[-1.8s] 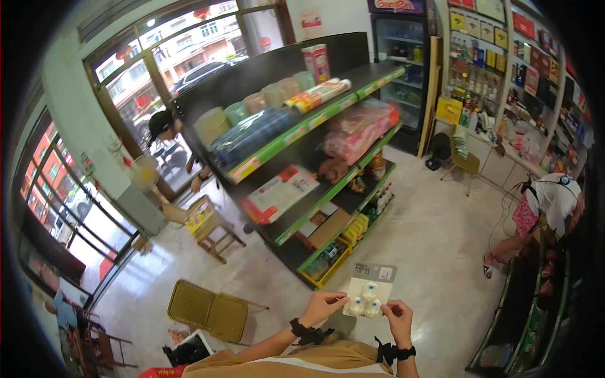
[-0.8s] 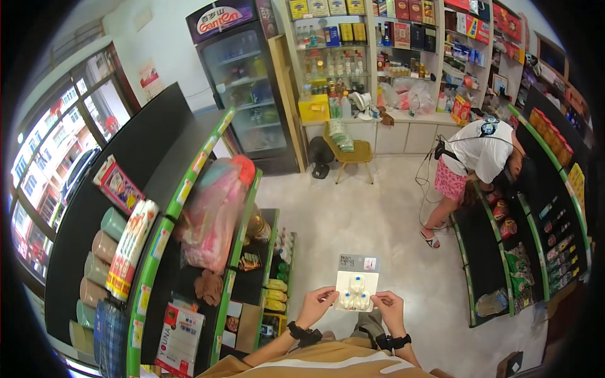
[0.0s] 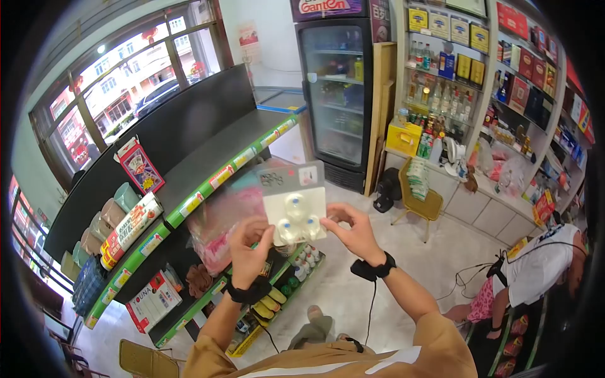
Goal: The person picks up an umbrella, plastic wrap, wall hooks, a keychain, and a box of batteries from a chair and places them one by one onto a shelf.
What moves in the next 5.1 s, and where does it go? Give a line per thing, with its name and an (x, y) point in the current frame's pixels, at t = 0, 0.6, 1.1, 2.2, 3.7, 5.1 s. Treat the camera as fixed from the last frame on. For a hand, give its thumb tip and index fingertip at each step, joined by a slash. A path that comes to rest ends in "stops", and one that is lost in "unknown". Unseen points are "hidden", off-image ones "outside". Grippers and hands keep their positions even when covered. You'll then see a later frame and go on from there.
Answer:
white wall hooks pack: (294, 203) (189, 134) (167, 145) (168, 151) (165, 155) (165, 155)
left hand: (271, 230)/(264, 219) (194, 166)/(181, 153) (178, 157)/(168, 157) (179, 158)/(170, 160) (250, 340)/(246, 339) outside
right hand: (323, 222)/(325, 208) (218, 138)/(216, 125) (184, 145)/(185, 142) (182, 148)/(183, 147) (230, 328)/(228, 327) outside

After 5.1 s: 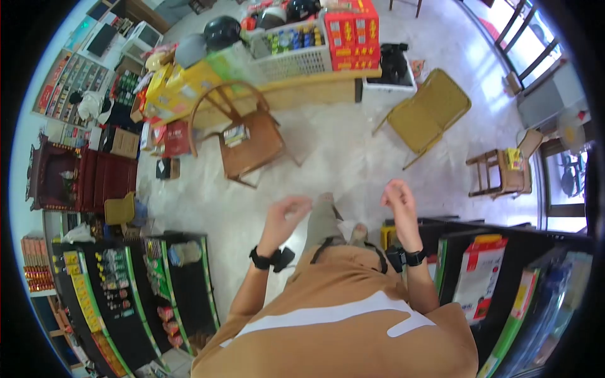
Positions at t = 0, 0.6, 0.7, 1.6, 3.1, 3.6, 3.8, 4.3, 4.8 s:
pink peeler pack: hidden outside outside outside (352, 15) (370, 114) (362, 158) (372, 242) (373, 339)
left hand: (306, 207)/(308, 202) (298, 76)/(302, 77) (305, 67)/(310, 66) (316, 1)/(317, 4) (332, 8)/(336, 11) (354, 90)/(365, 94) (350, 126)/(364, 134) (373, 209)/(385, 223) (385, 313)/(389, 326)
right hand: (388, 188)/(387, 186) (353, 66)/(351, 66) (356, 61)/(355, 62) outside (342, 15)/(347, 17) (347, 116)/(356, 120) (334, 160)/(344, 167) (347, 237)/(351, 249) (352, 329)/(353, 339)

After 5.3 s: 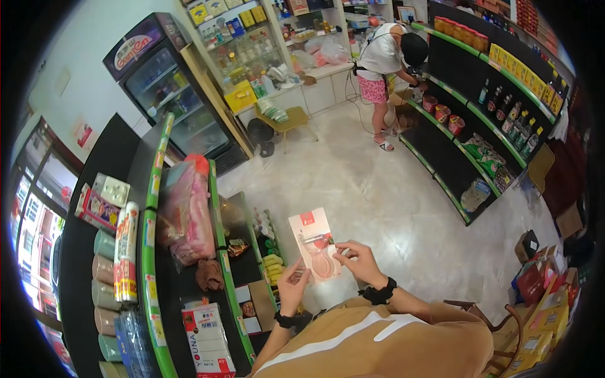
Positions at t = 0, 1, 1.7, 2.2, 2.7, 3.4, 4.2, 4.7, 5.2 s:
pink peeler pack: (316, 246) (310, 181) (217, 134) (176, 128) (126, 135) (112, 172) stops
left hand: (309, 273)/(302, 259) (307, 203)/(298, 195) (216, 157)/(213, 154) (192, 132)/(176, 132) (140, 129)/(128, 142) (127, 154)/(125, 168) (139, 151)/(126, 156) (231, 180)/(225, 190) (227, 175)/(225, 180)
right hand: (337, 256)/(336, 247) (328, 185)/(326, 179) (232, 132)/(230, 131) (189, 120)/(185, 119) (137, 125)/(137, 127) (120, 160)/(119, 161) (127, 150)/(123, 153) (207, 154)/(205, 156) (227, 175)/(226, 179)

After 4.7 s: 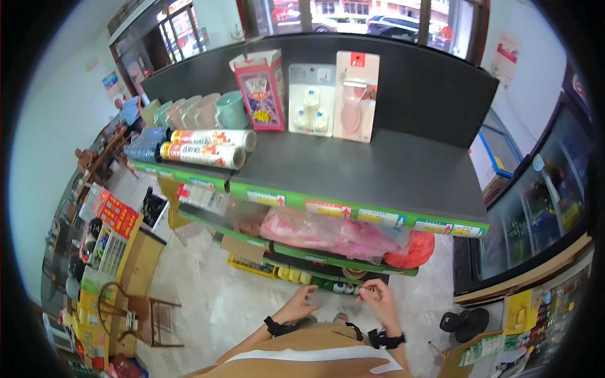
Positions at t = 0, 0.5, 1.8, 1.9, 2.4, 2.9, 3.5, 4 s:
left hand: (320, 304)/(317, 288) (303, 307)/(305, 300) (137, 278)/(139, 275) (129, 267)/(130, 265) (118, 250)/(120, 249) (100, 237)/(101, 236) (97, 221)/(99, 220) (92, 202)/(94, 201)
right hand: (362, 293)/(364, 286) (307, 306)/(306, 302) (141, 267)/(142, 267) (133, 257)/(134, 258) (121, 244)/(122, 245) (102, 234)/(102, 236) (100, 205)/(100, 206) (105, 190)/(108, 190)

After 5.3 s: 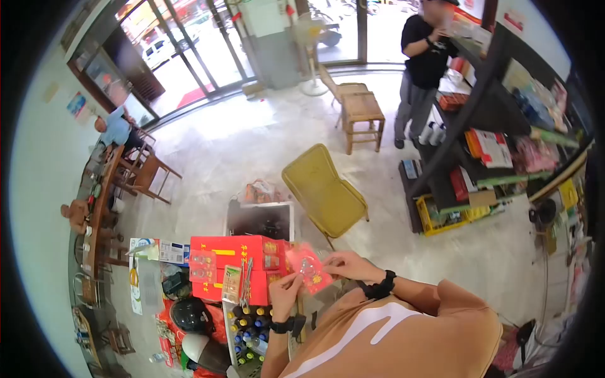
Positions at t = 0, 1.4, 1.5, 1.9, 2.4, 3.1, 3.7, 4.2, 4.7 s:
keychain on red card: (309, 267) (520, 267) (523, 264) (538, 237) (549, 229) (581, 182) hidden (567, 109) (562, 107)
left hand: (300, 277)/(300, 274) (524, 265)/(522, 265) (526, 260)/(524, 261) (540, 231)/(538, 234) (552, 222)/(549, 225) (580, 181)/(579, 181) unknown
right hand: (326, 270)/(324, 268) (528, 276)/(526, 271) (531, 272)/(528, 267) (543, 244)/(541, 242) (552, 237)/(550, 235) (583, 189)/(582, 186) unknown

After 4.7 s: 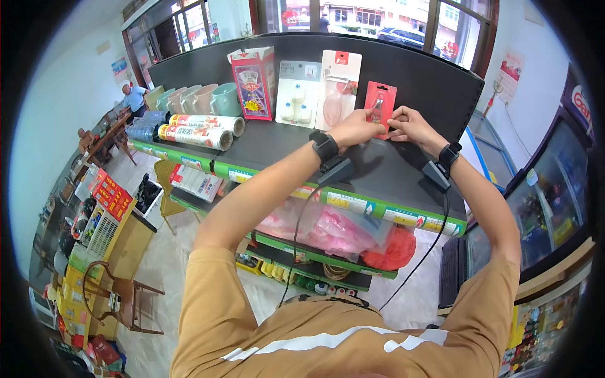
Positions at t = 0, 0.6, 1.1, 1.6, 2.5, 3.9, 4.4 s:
left hand: (386, 130)/(382, 117) (385, 131)/(378, 120) (401, 150)/(402, 130) (307, 282)/(308, 277) (177, 324)/(168, 317) (106, 247)/(105, 246) (91, 230)/(91, 228)
right hand: (390, 120)/(392, 120) (384, 120)/(384, 119) (415, 121)/(410, 120) (329, 292)/(327, 289) (181, 304)/(186, 301) (108, 234)/(110, 233) (94, 220)/(95, 220)

